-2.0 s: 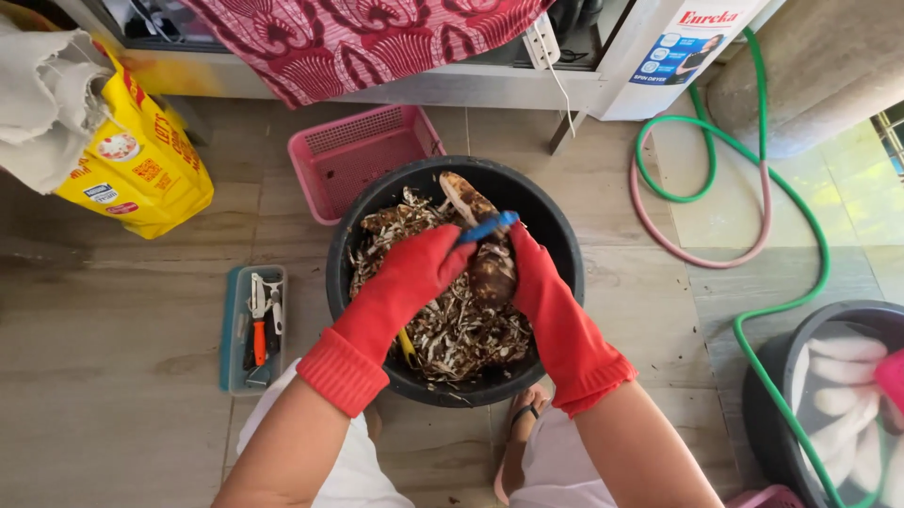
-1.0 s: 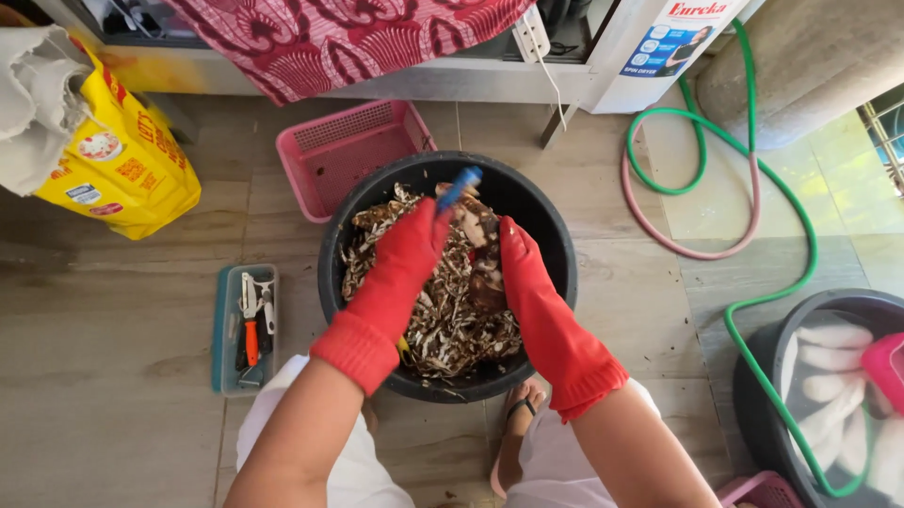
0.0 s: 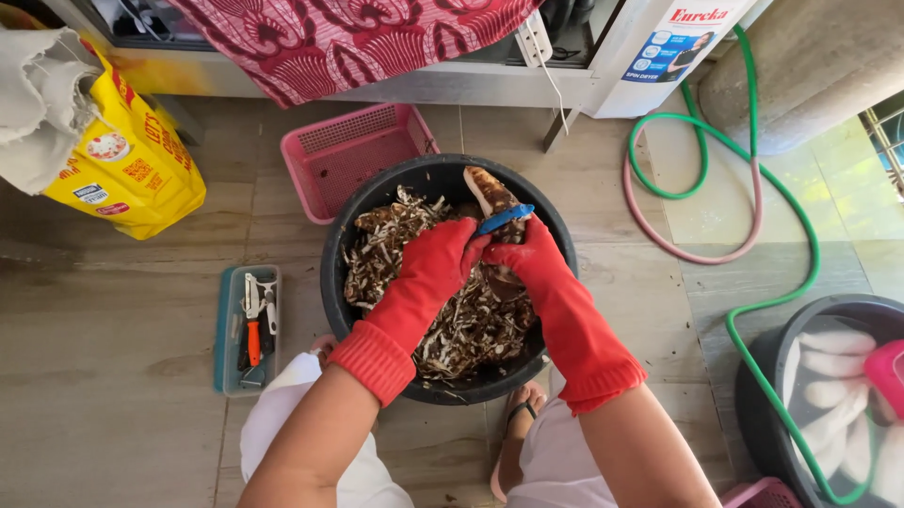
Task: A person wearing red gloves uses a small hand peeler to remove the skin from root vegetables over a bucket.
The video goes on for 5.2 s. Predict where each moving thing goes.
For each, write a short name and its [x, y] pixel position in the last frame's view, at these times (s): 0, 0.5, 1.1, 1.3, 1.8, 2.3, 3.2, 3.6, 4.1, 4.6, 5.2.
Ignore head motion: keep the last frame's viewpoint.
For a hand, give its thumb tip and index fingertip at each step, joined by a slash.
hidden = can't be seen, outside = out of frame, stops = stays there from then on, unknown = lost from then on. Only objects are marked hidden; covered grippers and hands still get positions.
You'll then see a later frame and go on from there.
blue hand peeler: [499, 220] [488, 230] [478, 202] [427, 192] [457, 199] [485, 224] [465, 205] [410, 210] [404, 201] [499, 220] [442, 186]
long root vegetable: [501, 226] [491, 222] [493, 223] [476, 227] [481, 228] [473, 214] [469, 223] [456, 237] [477, 211] [504, 212] [519, 218]
left hand: [482, 239]/[474, 226] [478, 252]/[463, 258] [474, 234]/[467, 224] [419, 220]/[418, 207] [463, 235]/[454, 244] [479, 248]/[464, 252] [460, 230]/[449, 240] [441, 195]/[439, 212] [427, 173]/[440, 162] [490, 245]/[470, 249] [459, 216]/[450, 226]
right hand: [474, 265]/[490, 223] [467, 274]/[484, 223] [484, 271]/[494, 219] [479, 278]/[486, 218] [483, 273]/[490, 214] [483, 262]/[493, 208] [489, 269]/[489, 215] [474, 271]/[470, 211] [536, 197]/[513, 199] [544, 198]/[538, 204] [553, 202]/[548, 209]

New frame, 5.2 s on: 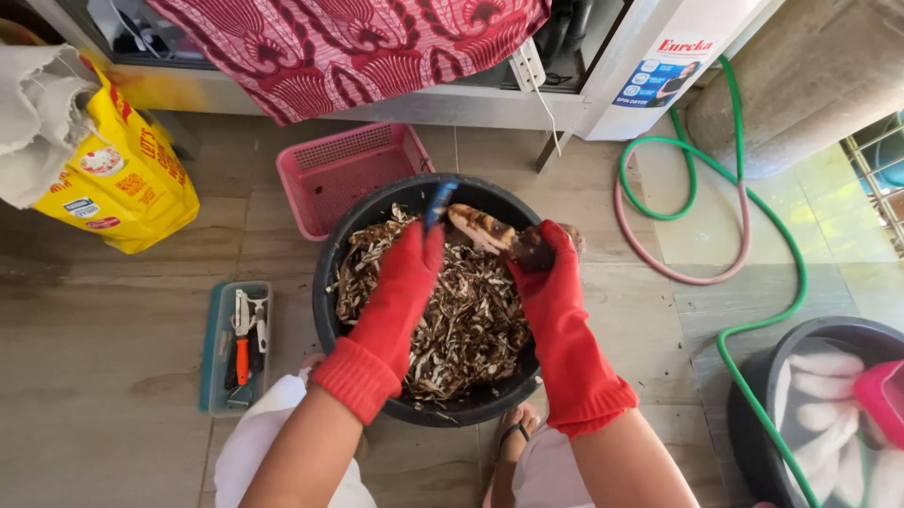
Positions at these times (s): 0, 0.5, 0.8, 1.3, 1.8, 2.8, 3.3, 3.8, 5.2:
blue hand peeler: [436, 206] [443, 210] [459, 216] [467, 227] [464, 227] [443, 222] [457, 228] [442, 221] [438, 192]
long root vegetable: [513, 238] [515, 237] [516, 240] [514, 238] [514, 239] [505, 239] [494, 231] [498, 235] [470, 232]
left hand: [453, 236]/[444, 246] [452, 238]/[449, 245] [465, 248]/[453, 253] [470, 266]/[460, 265] [465, 257]/[456, 262] [446, 253]/[436, 266] [454, 255]/[450, 266] [446, 249]/[440, 257] [433, 221]/[434, 238]
right hand: [546, 223]/[542, 230] [542, 223]/[559, 215] [529, 229]/[555, 217] [529, 229]/[555, 217] [504, 239]/[543, 210] [486, 266]/[524, 209] [473, 251]/[522, 203] [483, 236]/[529, 206] [509, 220]/[487, 217]

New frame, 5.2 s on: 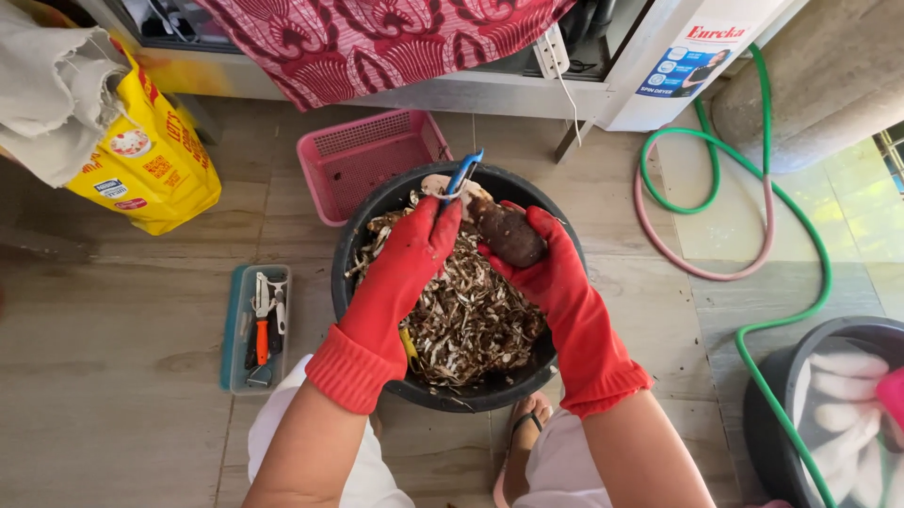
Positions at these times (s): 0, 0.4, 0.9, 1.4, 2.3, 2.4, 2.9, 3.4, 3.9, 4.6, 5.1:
blue hand peeler: [460, 176] [502, 223] [482, 199] [476, 193] [510, 231] [515, 240] [474, 184] [524, 249] [529, 260] [519, 244] [466, 221]
long root vegetable: [490, 219] [489, 219] [496, 223] [495, 222] [507, 216] [510, 214] [495, 224] [513, 215] [516, 217] [516, 213] [492, 225]
left hand: [455, 206]/[455, 224] [499, 247]/[484, 259] [481, 228]/[480, 239] [477, 222]/[470, 235] [504, 256]/[488, 269] [509, 266]/[491, 278] [474, 213]/[469, 223] [517, 269]/[501, 282] [522, 280]/[504, 292] [513, 267]/[501, 268] [485, 267]/[471, 243]
right hand: [530, 207]/[507, 204] [516, 214]/[516, 213] [528, 208]/[516, 221] [529, 210]/[510, 225] [544, 213]/[520, 217] [545, 214]/[520, 217] [524, 210]/[512, 208] [548, 213]/[526, 208] [554, 210]/[529, 214] [550, 204]/[536, 207] [526, 198]/[510, 209]

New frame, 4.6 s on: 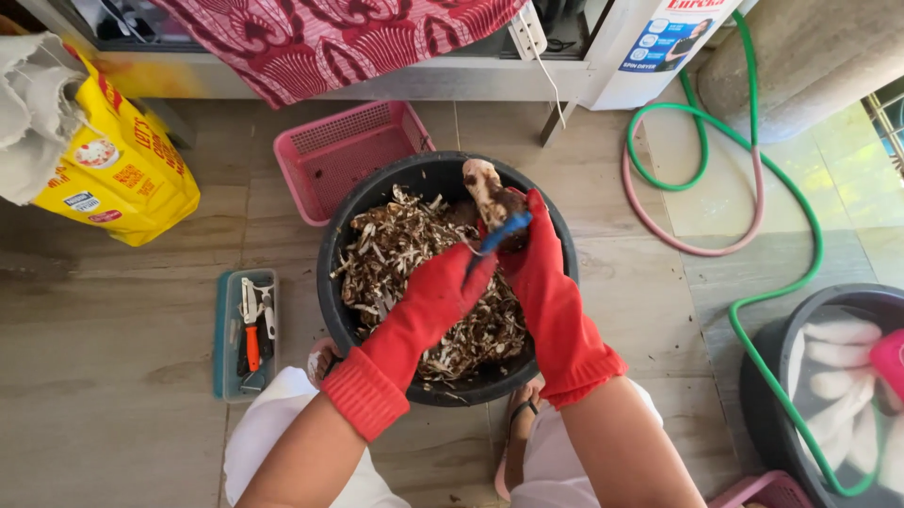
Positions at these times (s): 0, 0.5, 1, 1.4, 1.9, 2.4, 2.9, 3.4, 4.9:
blue hand peeler: [499, 234] [442, 214] [441, 194] [466, 225] [467, 231] [413, 198] [402, 212] [442, 259] [416, 311]
long root vegetable: [494, 202] [469, 217] [472, 229] [468, 218] [469, 227] [464, 236] [465, 258] [475, 301] [472, 359]
left hand: [493, 259]/[482, 260] [463, 260]/[449, 236] [464, 216]/[466, 225] [457, 249]/[444, 252] [465, 254]/[451, 260] [417, 222]/[425, 224] [413, 233]/[414, 238] [437, 280]/[425, 282] [430, 304]/[435, 299]
right hand: [527, 190]/[515, 194] [501, 186]/[487, 198] [431, 243]/[436, 227] [460, 265]/[468, 241] [470, 277]/[476, 231] [461, 287]/[471, 234] [442, 289]/[455, 255] [449, 327]/[462, 297] [450, 369]/[453, 343]

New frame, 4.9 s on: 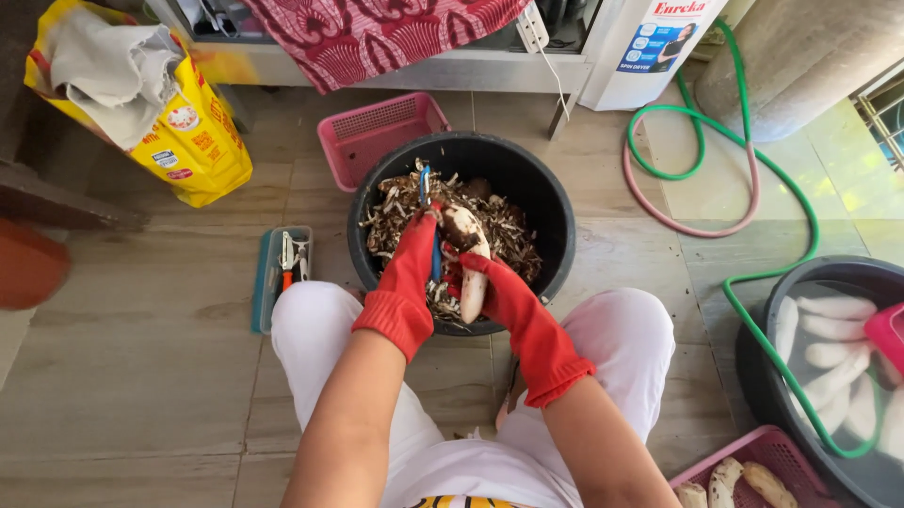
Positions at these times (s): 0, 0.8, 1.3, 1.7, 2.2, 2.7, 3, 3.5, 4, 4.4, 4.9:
blue hand peeler: [429, 219] [470, 204] [458, 212] [464, 235] [462, 247] [464, 238] [459, 230] [465, 253] [467, 255] [452, 227] [447, 206]
left hand: [441, 208]/[446, 213] [463, 217]/[453, 226] [451, 223]/[445, 232] [456, 243]/[448, 248] [451, 259]/[447, 257] [451, 255]/[448, 258] [454, 248]/[453, 254] [459, 264]/[452, 261] [458, 265]/[453, 266] [451, 240]/[451, 250] [443, 216]/[446, 225]
right hand: [455, 257]/[458, 249] [468, 237]/[485, 214] [460, 245]/[482, 219] [462, 247]/[481, 238] [465, 252]/[481, 243] [479, 250]/[471, 264] [486, 251]/[475, 267] [488, 248]/[476, 259] [488, 252]/[475, 259] [476, 253]/[461, 262] [464, 256]/[457, 261]

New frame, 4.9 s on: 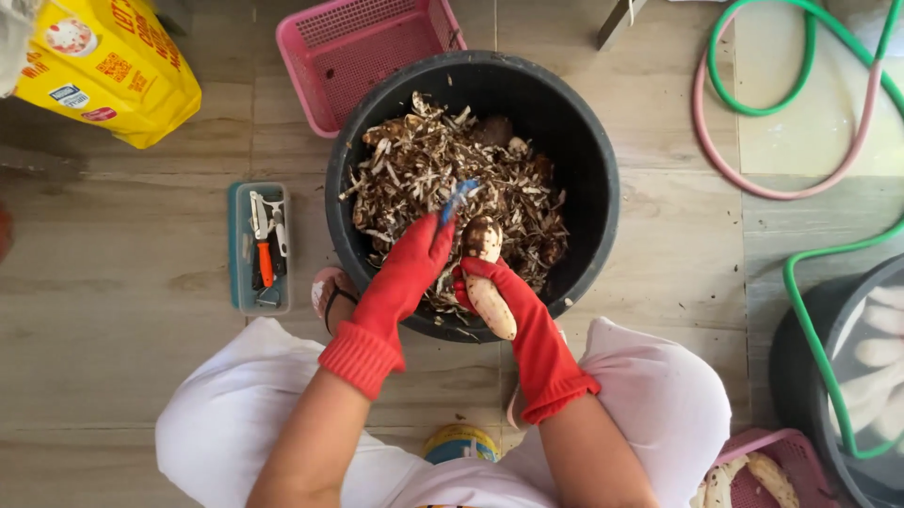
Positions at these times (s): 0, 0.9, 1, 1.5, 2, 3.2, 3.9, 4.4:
blue hand peeler: [455, 200] [470, 256] [479, 252] [468, 261] [461, 251] [465, 207] [483, 217] [482, 175]
long root vegetable: [484, 278] [486, 282] [492, 283] [490, 284] [492, 285] [495, 265] [523, 244] [511, 232]
left hand: [448, 220]/[452, 221] [452, 270]/[449, 249] [457, 259]/[453, 240] [453, 280]/[450, 262] [451, 275]/[451, 252] [466, 236]/[459, 226] [463, 236]/[457, 169] [465, 196]/[463, 145]
right hand: [475, 257]/[466, 260] [455, 276]/[463, 261] [456, 273]/[463, 259] [459, 280]/[461, 273] [470, 273]/[463, 273] [463, 261]/[486, 216] [490, 256]/[499, 190] [467, 234]/[493, 158]

